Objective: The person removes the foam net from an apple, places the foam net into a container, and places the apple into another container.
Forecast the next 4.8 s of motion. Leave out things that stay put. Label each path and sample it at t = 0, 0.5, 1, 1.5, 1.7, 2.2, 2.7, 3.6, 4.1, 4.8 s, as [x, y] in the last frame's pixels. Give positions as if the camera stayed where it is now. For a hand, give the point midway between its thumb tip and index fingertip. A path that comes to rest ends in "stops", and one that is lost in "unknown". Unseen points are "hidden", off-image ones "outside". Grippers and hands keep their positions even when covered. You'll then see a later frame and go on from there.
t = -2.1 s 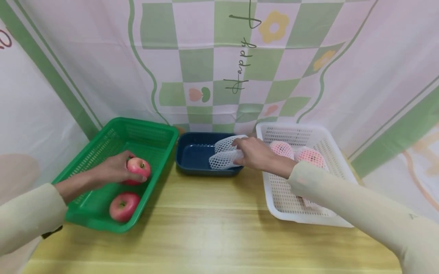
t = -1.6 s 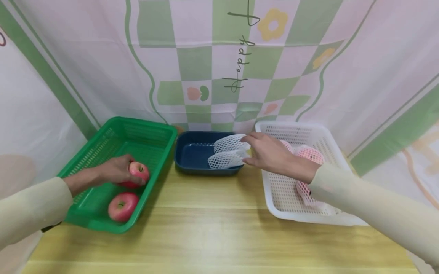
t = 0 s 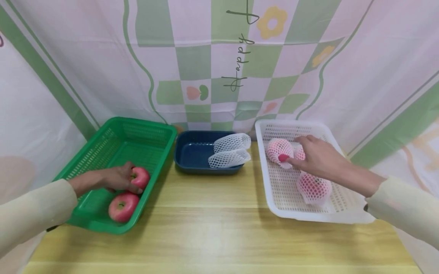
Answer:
red apple: [315, 186] [315, 186] [315, 186] [315, 186] [315, 186] [312, 184] [313, 184] [297, 165] [276, 167] [236, 191]
white foam net: [315, 188] [315, 188] [315, 188] [315, 188] [315, 188] [311, 186] [311, 186] [294, 166] [274, 168] [233, 192]
left hand: [147, 182] [144, 173] [144, 158] [151, 157] [154, 159] [161, 161] [167, 166] [178, 172] [186, 180] [197, 191]
right hand: [298, 150] [316, 166] [324, 183] [324, 189] [323, 189] [318, 188] [320, 190] [308, 173] [287, 172] [248, 193]

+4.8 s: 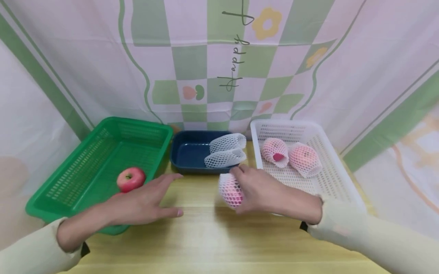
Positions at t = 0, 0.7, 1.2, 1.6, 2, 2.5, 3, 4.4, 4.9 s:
red apple: [233, 190] [214, 208] [212, 211] [212, 210] [215, 209] [216, 209] [216, 210] [213, 211] [210, 213]
white foam net: [231, 190] [212, 208] [209, 211] [211, 210] [214, 209] [215, 209] [214, 210] [212, 211] [210, 213]
left hand: [194, 191] [198, 208] [202, 211] [203, 210] [203, 208] [203, 203] [205, 204] [209, 209] [213, 212]
right hand: [244, 192] [224, 210] [221, 212] [221, 207] [225, 206] [227, 208] [223, 209] [220, 211] [218, 211]

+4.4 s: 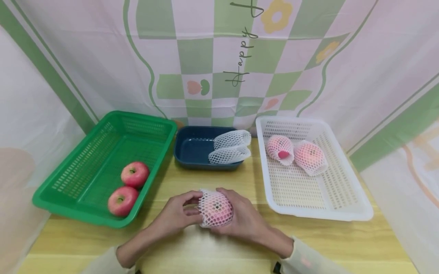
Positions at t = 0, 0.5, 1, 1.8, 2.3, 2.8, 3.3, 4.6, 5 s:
red apple: [217, 209] [213, 210] [209, 210] [202, 208] [199, 207] [198, 206] [198, 207] [164, 175] [151, 157]
white foam net: [215, 209] [213, 210] [213, 211] [215, 209] [223, 205] [231, 179] [221, 134] [209, 142] [211, 140]
left hand: [213, 206] [217, 209] [219, 211] [217, 205] [215, 205] [213, 204] [214, 203] [182, 173] [169, 153]
right hand: [224, 208] [222, 209] [218, 210] [226, 209] [239, 205] [248, 177] [238, 136] [221, 139] [221, 132]

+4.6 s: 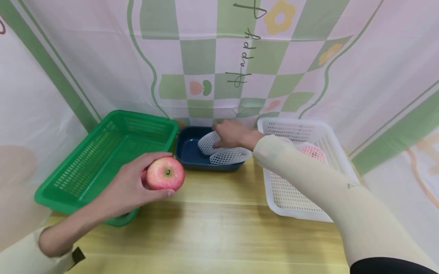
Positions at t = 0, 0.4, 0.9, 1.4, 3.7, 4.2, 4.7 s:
red apple: [165, 175] [153, 156] [133, 146] [112, 148] hidden hidden [97, 174]
left hand: [183, 173] [171, 153] [149, 142] [127, 143] unknown
right hand: [223, 139] [223, 132] [234, 127] [251, 134] [311, 146] [304, 147] [295, 148]

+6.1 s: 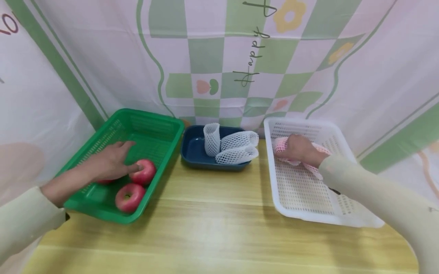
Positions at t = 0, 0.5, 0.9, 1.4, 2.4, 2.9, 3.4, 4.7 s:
red apple: [286, 148] [288, 142] [291, 138] [269, 150] [224, 196] [218, 205] stops
white foam net: [285, 150] [285, 143] [287, 138] [266, 150] [221, 196] [216, 205] stops
left hand: [147, 155] [155, 156] [167, 158] [187, 170] [202, 196] [207, 207] [211, 209] [213, 203]
right hand: [292, 154] [296, 145] [298, 144] [277, 154] [234, 196] [228, 204] [226, 205] [229, 208]

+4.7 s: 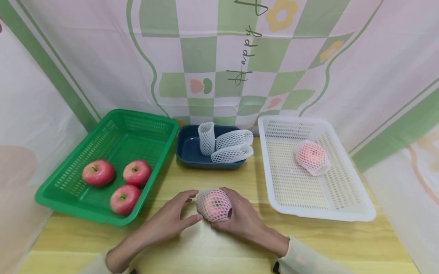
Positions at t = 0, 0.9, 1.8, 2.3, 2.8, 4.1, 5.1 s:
red apple: [217, 205] [218, 206] [217, 209] [210, 212] [206, 209] [192, 208] [149, 163]
white foam net: [214, 205] [215, 206] [216, 208] [215, 212] [215, 210] [231, 202] [235, 204]
left hand: [209, 203] [205, 196] [214, 202] [219, 212] [218, 210] [207, 205] [164, 160]
right hand: [225, 207] [225, 207] [223, 209] [216, 212] [222, 207] [248, 203] [253, 205]

